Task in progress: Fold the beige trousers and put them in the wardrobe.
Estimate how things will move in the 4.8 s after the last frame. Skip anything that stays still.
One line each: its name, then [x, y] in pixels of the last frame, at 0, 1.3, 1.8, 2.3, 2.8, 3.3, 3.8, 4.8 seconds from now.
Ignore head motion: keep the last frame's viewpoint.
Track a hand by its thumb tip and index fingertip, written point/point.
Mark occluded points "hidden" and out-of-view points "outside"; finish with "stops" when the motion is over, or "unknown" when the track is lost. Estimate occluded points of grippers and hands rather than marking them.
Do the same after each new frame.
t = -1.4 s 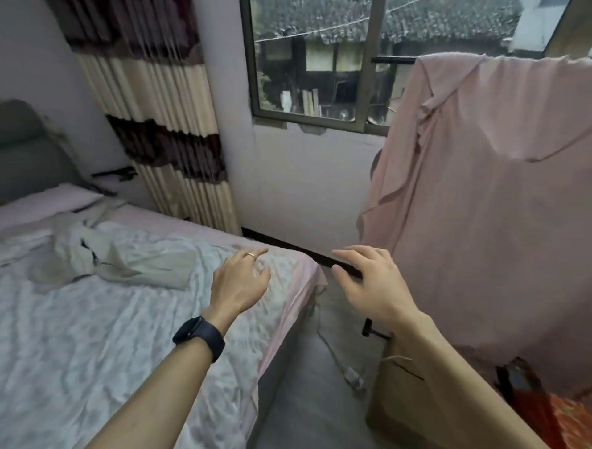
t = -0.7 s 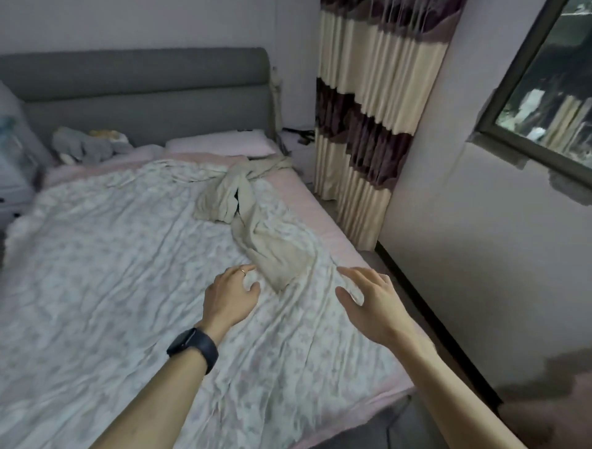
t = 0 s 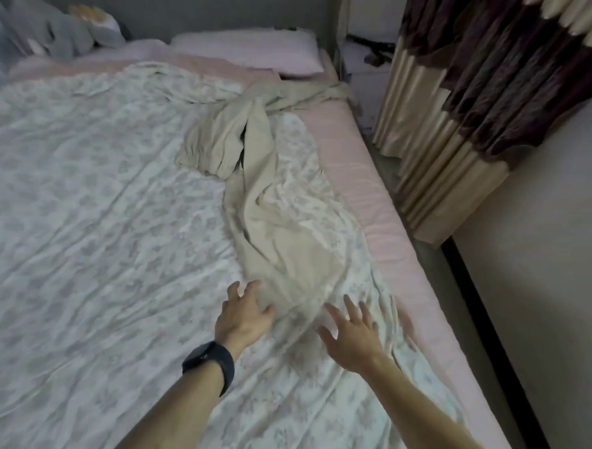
beige cargo trousers: [256, 176] [178, 279] [113, 338] [194, 239] [217, 247] [138, 299] [77, 426] outside
left hand: [273, 302]/[258, 279] outside outside [127, 294]/[126, 272] [148, 317]/[144, 285] [89, 280]/[109, 290] outside outside
right hand: [321, 324]/[328, 299] [229, 441]/[246, 391] outside/[123, 416] [179, 242]/[198, 212] [205, 226]/[197, 218] [152, 319]/[147, 301] outside/[141, 426] [14, 252]/[5, 242]

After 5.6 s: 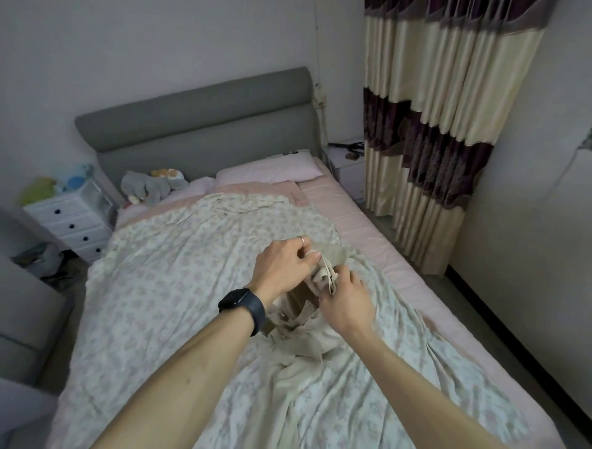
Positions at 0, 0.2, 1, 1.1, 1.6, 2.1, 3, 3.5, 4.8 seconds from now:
beige cargo trousers: [301, 338] [289, 340] outside hidden outside [193, 402] [216, 396] [209, 428] outside
left hand: [316, 250]/[300, 259] [261, 236]/[245, 251] unknown

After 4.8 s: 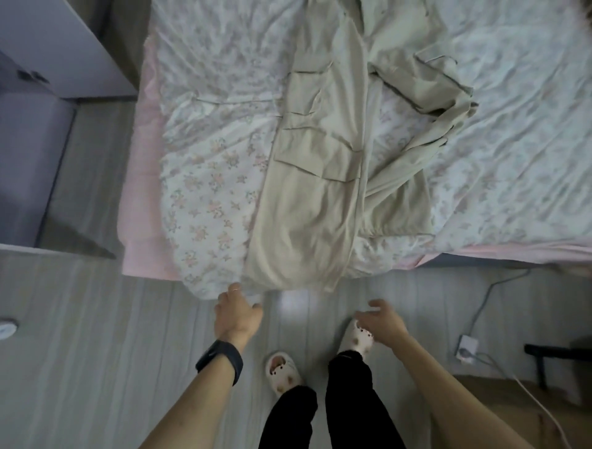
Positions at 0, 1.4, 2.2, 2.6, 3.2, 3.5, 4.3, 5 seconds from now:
beige cargo trousers: [347, 139] [374, 121] [375, 135] [396, 139] [362, 173] [364, 165] [364, 165] [359, 114]
left hand: [256, 303]/[240, 286] [467, 250]/[433, 247] [470, 254]/[456, 242] [454, 267]/[449, 268] [396, 324]/[391, 326] [371, 344]/[354, 331] [435, 81]/[417, 65] [372, 16]/[363, 6]
right hand: [352, 315]/[365, 309] [496, 272]/[499, 269] [526, 250]/[523, 255] [533, 282]/[530, 288] [486, 332]/[489, 339] [467, 340]/[469, 328] [496, 72]/[495, 69] outside

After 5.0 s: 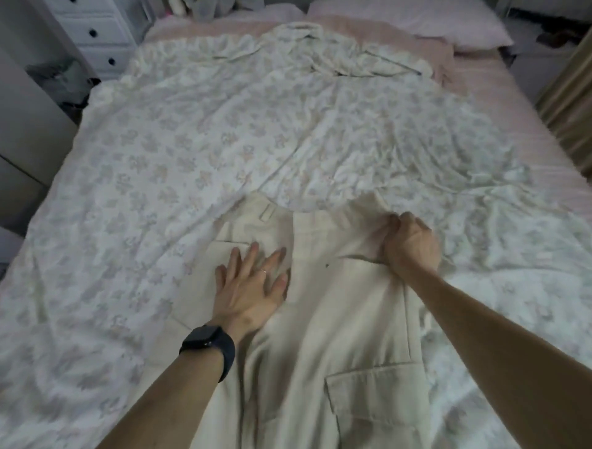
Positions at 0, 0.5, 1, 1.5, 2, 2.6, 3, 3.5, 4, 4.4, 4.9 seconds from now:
beige cargo trousers: [296, 356] [271, 386] [274, 431] outside outside [218, 443] outside [229, 415] [214, 414] [235, 361] [254, 355]
left hand: [284, 273]/[277, 247] [358, 342]/[331, 305] outside outside outside outside outside [143, 393]/[148, 404] [130, 409]/[140, 395] [180, 297]/[181, 308] [199, 292]/[203, 274]
right hand: [397, 222]/[398, 230] [404, 248]/[414, 256] [425, 291]/[419, 292] [432, 293]/[433, 289] [330, 243]/[332, 236] [196, 281]/[223, 276] [175, 396]/[202, 358] [171, 313]/[207, 318] [174, 320]/[200, 330] [275, 225]/[305, 216] [299, 238]/[331, 244]

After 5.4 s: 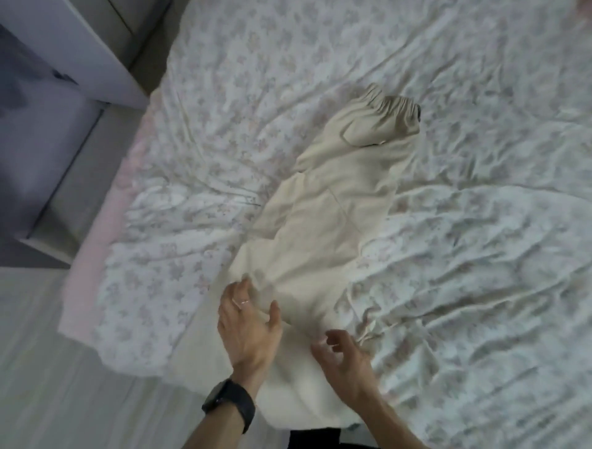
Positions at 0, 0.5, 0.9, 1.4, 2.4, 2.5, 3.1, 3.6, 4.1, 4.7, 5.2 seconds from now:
beige cargo trousers: [305, 255] [302, 297] [284, 300] [279, 295] [250, 330] [248, 340] [242, 380] outside [228, 401] [292, 293] [312, 244]
left hand: [277, 305]/[250, 281] [262, 434]/[265, 419] [170, 441]/[174, 431] [177, 393]/[175, 396] [139, 420]/[121, 440] [137, 424]/[120, 445] outside outside outside/[123, 444] [235, 223]/[222, 229] [296, 132]/[287, 140]
right hand: [312, 347]/[326, 335] outside outside/[271, 446] [229, 424]/[257, 406] outside outside outside outside outside [412, 300]/[389, 323] [423, 182]/[409, 202]

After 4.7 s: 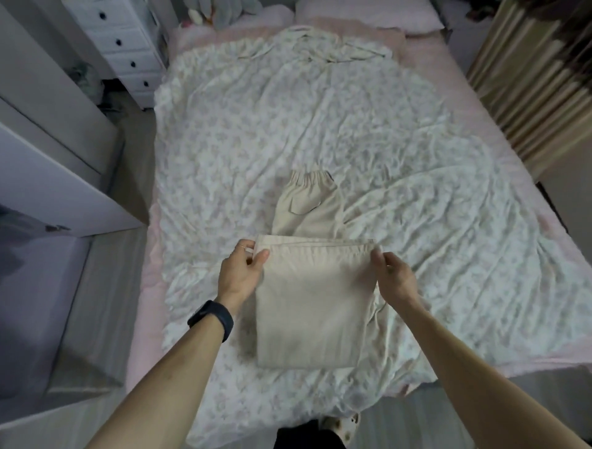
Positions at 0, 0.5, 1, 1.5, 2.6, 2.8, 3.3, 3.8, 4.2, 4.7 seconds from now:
beige cargo trousers: [313, 282] [311, 257] [316, 242] [313, 241] [313, 241] [313, 241] [311, 236] [310, 246] [311, 297] [324, 350]
left hand: [266, 250]/[258, 257] [272, 192]/[268, 199] [282, 172]/[276, 184] [312, 212]/[310, 193] [298, 268]/[295, 251] [288, 271]/[285, 257] [271, 284]/[269, 300] [267, 295]/[264, 306] [270, 359]/[262, 367] [266, 431]/[286, 415]
right hand: [377, 248]/[374, 271] [357, 191]/[355, 205] [350, 169]/[353, 180] [313, 203]/[315, 188] [313, 261]/[316, 243] [330, 274]/[339, 256] [346, 294]/[351, 306] [356, 301]/[357, 315] [378, 355]/[381, 366] [399, 419]/[407, 415]

